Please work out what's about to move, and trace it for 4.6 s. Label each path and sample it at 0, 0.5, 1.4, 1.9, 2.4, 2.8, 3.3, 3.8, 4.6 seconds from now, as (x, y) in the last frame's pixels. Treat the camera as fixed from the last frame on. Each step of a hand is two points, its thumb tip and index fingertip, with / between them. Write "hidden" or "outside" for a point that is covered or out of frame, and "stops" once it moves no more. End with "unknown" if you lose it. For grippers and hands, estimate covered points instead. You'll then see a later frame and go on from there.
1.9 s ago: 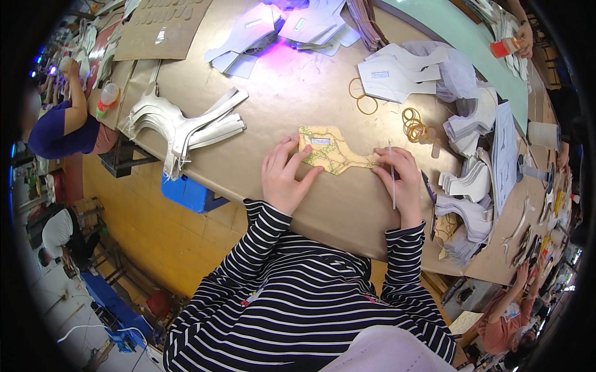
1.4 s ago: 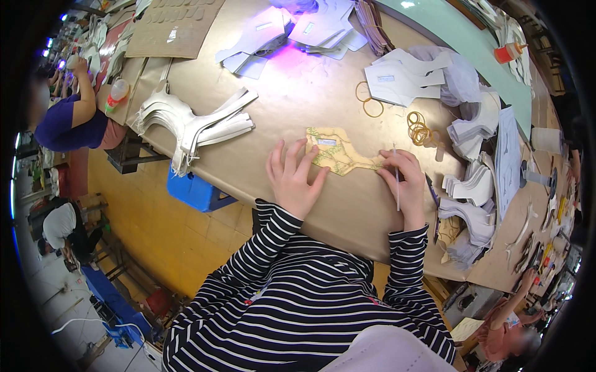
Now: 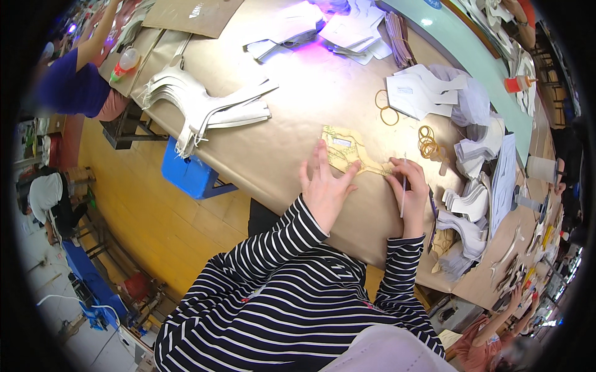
yellow pattern template: (354, 155) (350, 153) (350, 155) (351, 154) (354, 154) (343, 159) (343, 160) (340, 146) (348, 153)
thin marking pen: (404, 185) (378, 147) (367, 136) (373, 140) (390, 147) (356, 134) (355, 132) (345, 145) (378, 158)
right hand: (388, 178)/(396, 169) (362, 143)/(357, 135) (353, 139)/(352, 134) (358, 140)/(356, 135) (374, 148)/(372, 144) (341, 143)/(340, 138) (338, 144)/(337, 139) (338, 158)/(336, 153) (368, 154)/(365, 148)

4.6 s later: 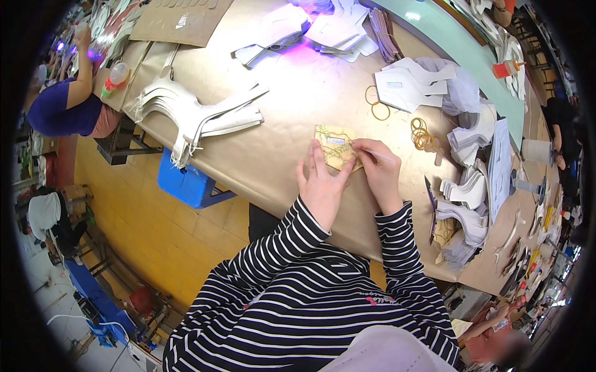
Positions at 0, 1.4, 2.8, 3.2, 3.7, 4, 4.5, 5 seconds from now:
thin marking pen: (372, 153) (380, 164) (369, 170) (401, 160) (385, 164) (392, 163) (391, 166) (413, 168)
left hand: (343, 179)/(351, 156) (343, 181)/(351, 155) (341, 182)/(349, 160) (343, 177)/(351, 157) (350, 183)/(352, 157) (351, 184)/(352, 157) (354, 168)/(358, 154) (352, 169)/(361, 154)
right hand: (363, 150)/(358, 145) (360, 168)/(358, 164) (355, 172)/(354, 168) (376, 161)/(377, 158) (367, 165)/(367, 161) (374, 163)/(373, 160) (376, 166)/(377, 161) (389, 165)/(389, 163)

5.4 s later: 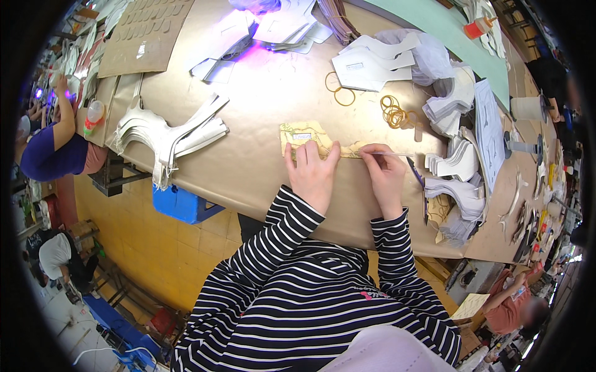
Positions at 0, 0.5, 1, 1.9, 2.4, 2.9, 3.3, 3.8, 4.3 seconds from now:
yellow pattern template: (320, 142) (321, 142) (321, 142) (365, 112) (389, 98) (398, 99) (403, 99) (434, 111) (309, 148)
thin marking pen: (386, 154) (376, 157) (385, 154) (383, 173) (388, 165) (392, 167) (396, 167) (408, 177) (352, 171)
white shoe upper piece: hidden hidden hidden (322, 145) (298, 22) (288, 21) stops
white shoe upper piece: (369, 64) (369, 64) (369, 64) (369, 64) (369, 64) (369, 64) (374, 62) (352, 85) (296, 123)
left hand: (333, 158)/(334, 144) (332, 157)/(334, 144) (333, 157)/(333, 144) (292, 140)/(281, 118) (262, 35)/(253, 33) (352, 80)/(335, 53) (356, 92)/(337, 59) (323, 82)/(324, 68) (269, 153)/(267, 133)
right hand: (364, 154)/(363, 151) (363, 155)/(361, 153) (368, 152)/(367, 153) (381, 152)/(388, 149) (388, 144)/(399, 144) (394, 146)/(404, 148) (398, 146)/(408, 148) (410, 153)/(425, 156) (347, 164)/(348, 158)

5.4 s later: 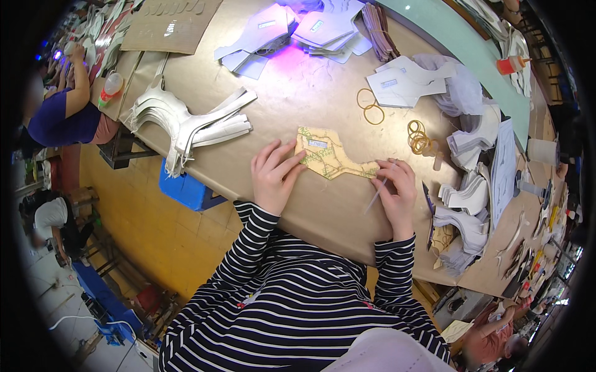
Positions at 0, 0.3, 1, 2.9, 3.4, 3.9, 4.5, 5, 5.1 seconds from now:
left hand: (301, 167)/(302, 152) (300, 167)/(301, 152) (312, 164)/(307, 150) (338, 188)/(341, 158) (337, 185)/(341, 156) (332, 182)/(337, 155) (318, 175)/(326, 155) (313, 172)/(321, 155) (313, 171)/(320, 155)

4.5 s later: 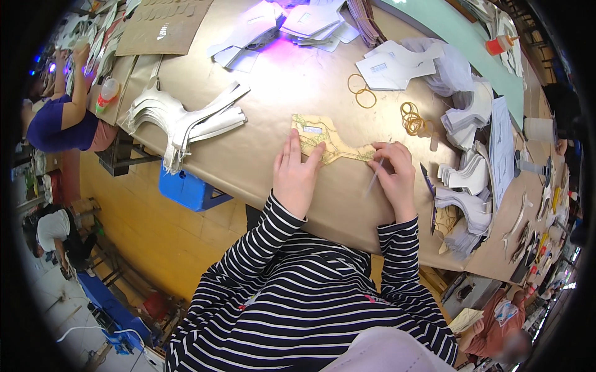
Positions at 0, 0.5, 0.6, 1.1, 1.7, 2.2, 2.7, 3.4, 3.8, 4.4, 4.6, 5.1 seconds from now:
yellow pattern template: (328, 142) (326, 143) (325, 143) (326, 140) (340, 134) (338, 124) (341, 131) (320, 137) (321, 139) (329, 140) stops
thin marking pen: (374, 176) (372, 178) (372, 178) (372, 177) hidden hidden hidden (330, 108) (334, 121) (342, 126) (344, 126) (355, 133)
left hand: (315, 164)/(322, 142) (310, 161)/(316, 144) (309, 160)/(316, 143) (316, 160)/(316, 144) (335, 154)/(330, 144) (337, 144)/(329, 135) (334, 148)/(323, 136) (325, 156)/(317, 139) stops
right hand: (371, 164)/(378, 158) (370, 164)/(377, 158) (371, 164)/(377, 158) (372, 163)/(378, 157) (382, 160)/(384, 144) (402, 114)/(402, 104) (350, 90)/(346, 88) (314, 119)/(311, 114) (324, 123)/(319, 119) (336, 125)/(332, 121) (338, 126)/(334, 121) (351, 133)/(345, 128)

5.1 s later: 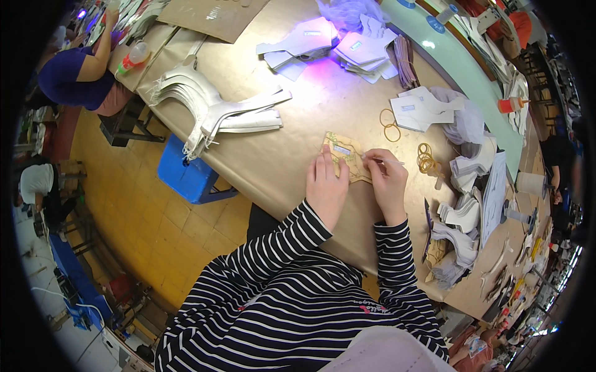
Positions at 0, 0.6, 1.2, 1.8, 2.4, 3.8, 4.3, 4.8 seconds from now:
yellow pattern template: (351, 162) (350, 161) (336, 160) (334, 150) (331, 145) (350, 165) stops
thin marking pen: (375, 161) (374, 155) (353, 138) (349, 144) (339, 146) (384, 177) (382, 172) (373, 175)
right hand: (371, 160)/(368, 154) (364, 154)/(362, 150) (339, 147)/(337, 143) (336, 157)/(335, 152) (334, 159)/(331, 152) (363, 180)/(364, 176) (366, 175)/(365, 172) (363, 165)/(360, 160)

